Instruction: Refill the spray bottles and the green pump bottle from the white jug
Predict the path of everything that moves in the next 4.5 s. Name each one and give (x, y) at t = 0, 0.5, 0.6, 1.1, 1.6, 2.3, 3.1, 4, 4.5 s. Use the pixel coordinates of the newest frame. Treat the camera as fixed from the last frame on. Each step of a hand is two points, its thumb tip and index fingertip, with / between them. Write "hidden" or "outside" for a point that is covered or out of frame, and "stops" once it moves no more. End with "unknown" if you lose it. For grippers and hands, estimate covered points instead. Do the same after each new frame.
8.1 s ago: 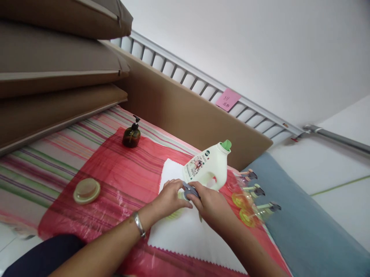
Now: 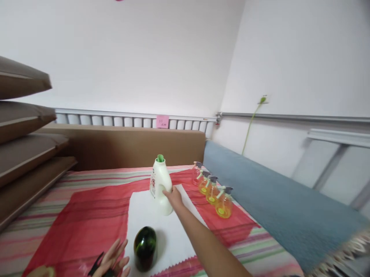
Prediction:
dark green pump bottle: (145, 248) (145, 248) (145, 248) (146, 253) (146, 258) stops
black pump head with white tube: (102, 269) outside outside (133, 254) (140, 245) (143, 246) stops
white jug with green spout: (161, 186) (175, 200) (185, 215) outside (201, 261) (193, 245) (191, 243) (189, 243) (187, 244)
left hand: (115, 257)/(114, 239) (112, 270)/(114, 251) (116, 266)/(118, 247) (136, 241)/(135, 222) (145, 234)/(146, 224) (149, 231)/(150, 227) stops
right hand: (166, 188)/(168, 187) (176, 190)/(178, 191) (185, 199)/(187, 199) (207, 238)/(208, 231) (197, 230)/(197, 219) (192, 225)/(194, 217) (190, 224)/(192, 214) (187, 222)/(188, 212) (186, 221)/(187, 211)

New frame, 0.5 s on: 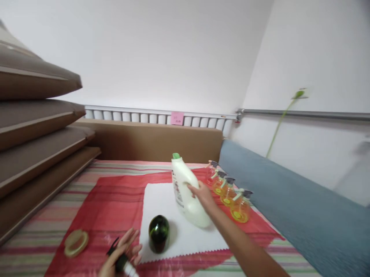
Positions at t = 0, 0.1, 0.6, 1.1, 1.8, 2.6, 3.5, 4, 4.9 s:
dark green pump bottle: (158, 233) (158, 233) (159, 237) (159, 242) (160, 241) (159, 241) stops
black pump head with white tube: (120, 260) (128, 257) (148, 235) (154, 229) (157, 230) stops
white jug with green spout: (188, 193) (198, 207) (223, 264) (215, 247) (212, 229) (211, 226) (210, 224) (209, 223) (207, 217)
left hand: (131, 244)/(132, 229) (134, 242)/(135, 226) (151, 224)/(150, 208) (158, 220)/(159, 211) (162, 218)/(163, 215) stops
right hand: (189, 185)/(190, 186) (197, 194)/(200, 194) (220, 234)/(221, 228) (209, 224)/(210, 215) (204, 218)/(207, 211) (202, 217)/(205, 208) (200, 215)/(201, 206) (198, 214)/(200, 205) (194, 214)/(195, 203)

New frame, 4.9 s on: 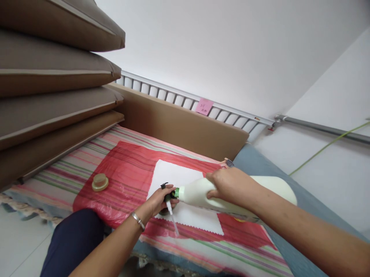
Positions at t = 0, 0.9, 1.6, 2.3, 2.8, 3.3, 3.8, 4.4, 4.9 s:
dark green pump bottle: (165, 205) (165, 205) (165, 204) (167, 201) stops
black pump head with white tube: (166, 195) (166, 195) (166, 195) (164, 194) (164, 196) (163, 193) (171, 171) (178, 176) (171, 184)
white jug with green spout: (236, 196) (231, 182) (227, 177) (228, 228) (223, 176) (204, 165) stops
left hand: (175, 188)/(173, 186) (173, 188)/(172, 186) (172, 187)/(172, 185) (172, 187)/(170, 183) (173, 187)/(169, 183) (169, 187)/(169, 185) (178, 165)/(177, 158) (186, 175)/(183, 168) (179, 191)/(174, 180)
right hand: (210, 193)/(213, 185) (202, 188)/(205, 181) (200, 185)/(197, 185) (224, 205)/(226, 203) (231, 178)/(229, 180) (205, 169)/(208, 171) (207, 195)/(204, 192) (200, 200)/(196, 196) (194, 205)/(190, 201)

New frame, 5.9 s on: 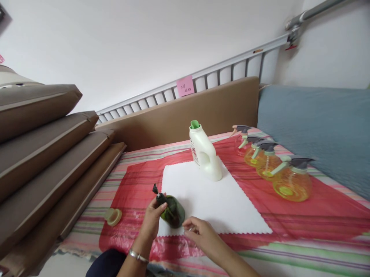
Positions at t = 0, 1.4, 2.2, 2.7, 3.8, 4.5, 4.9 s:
dark green pump bottle: (173, 212) (192, 209) (191, 211) (190, 212) (189, 211) (190, 210) (192, 220)
black pump head with white tube: (158, 195) (164, 188) (166, 189) (165, 187) (165, 189) (166, 188) (172, 192)
left hand: (166, 203)/(165, 194) (171, 195)/(171, 185) (171, 196)/(173, 185) (173, 194)/(170, 183) (174, 196)/(173, 182) (175, 196)/(174, 185) (176, 202)/(179, 191)
right hand: (186, 231)/(182, 227) (207, 205)/(198, 193) (204, 205)/(192, 200) (204, 204)/(192, 201) (203, 204)/(192, 200) (204, 205)/(192, 201) (203, 203)/(179, 215)

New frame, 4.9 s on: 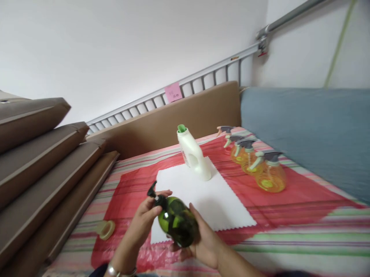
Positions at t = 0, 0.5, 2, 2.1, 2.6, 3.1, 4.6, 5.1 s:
dark green pump bottle: (178, 222) (169, 216) (179, 226) (178, 226) (171, 224) (190, 240) (292, 209) (292, 209)
black pump head with white tube: (157, 196) (149, 194) (150, 202) (149, 203) (147, 203) (186, 231) (301, 185) (301, 185)
left hand: (160, 205)/(164, 194) (156, 202)/(157, 191) (160, 211)/(162, 200) (159, 211)/(162, 200) (159, 209)/(163, 201) (191, 242)/(191, 221) (128, 263)/(134, 248) (177, 221)/(170, 204)
right hand: (188, 203)/(167, 219) (196, 204)/(164, 215) (182, 208)/(168, 230) (182, 208)/(167, 229) (186, 206)/(169, 215) (188, 248)/(179, 223) (308, 196)/(324, 187) (208, 222)/(211, 204)

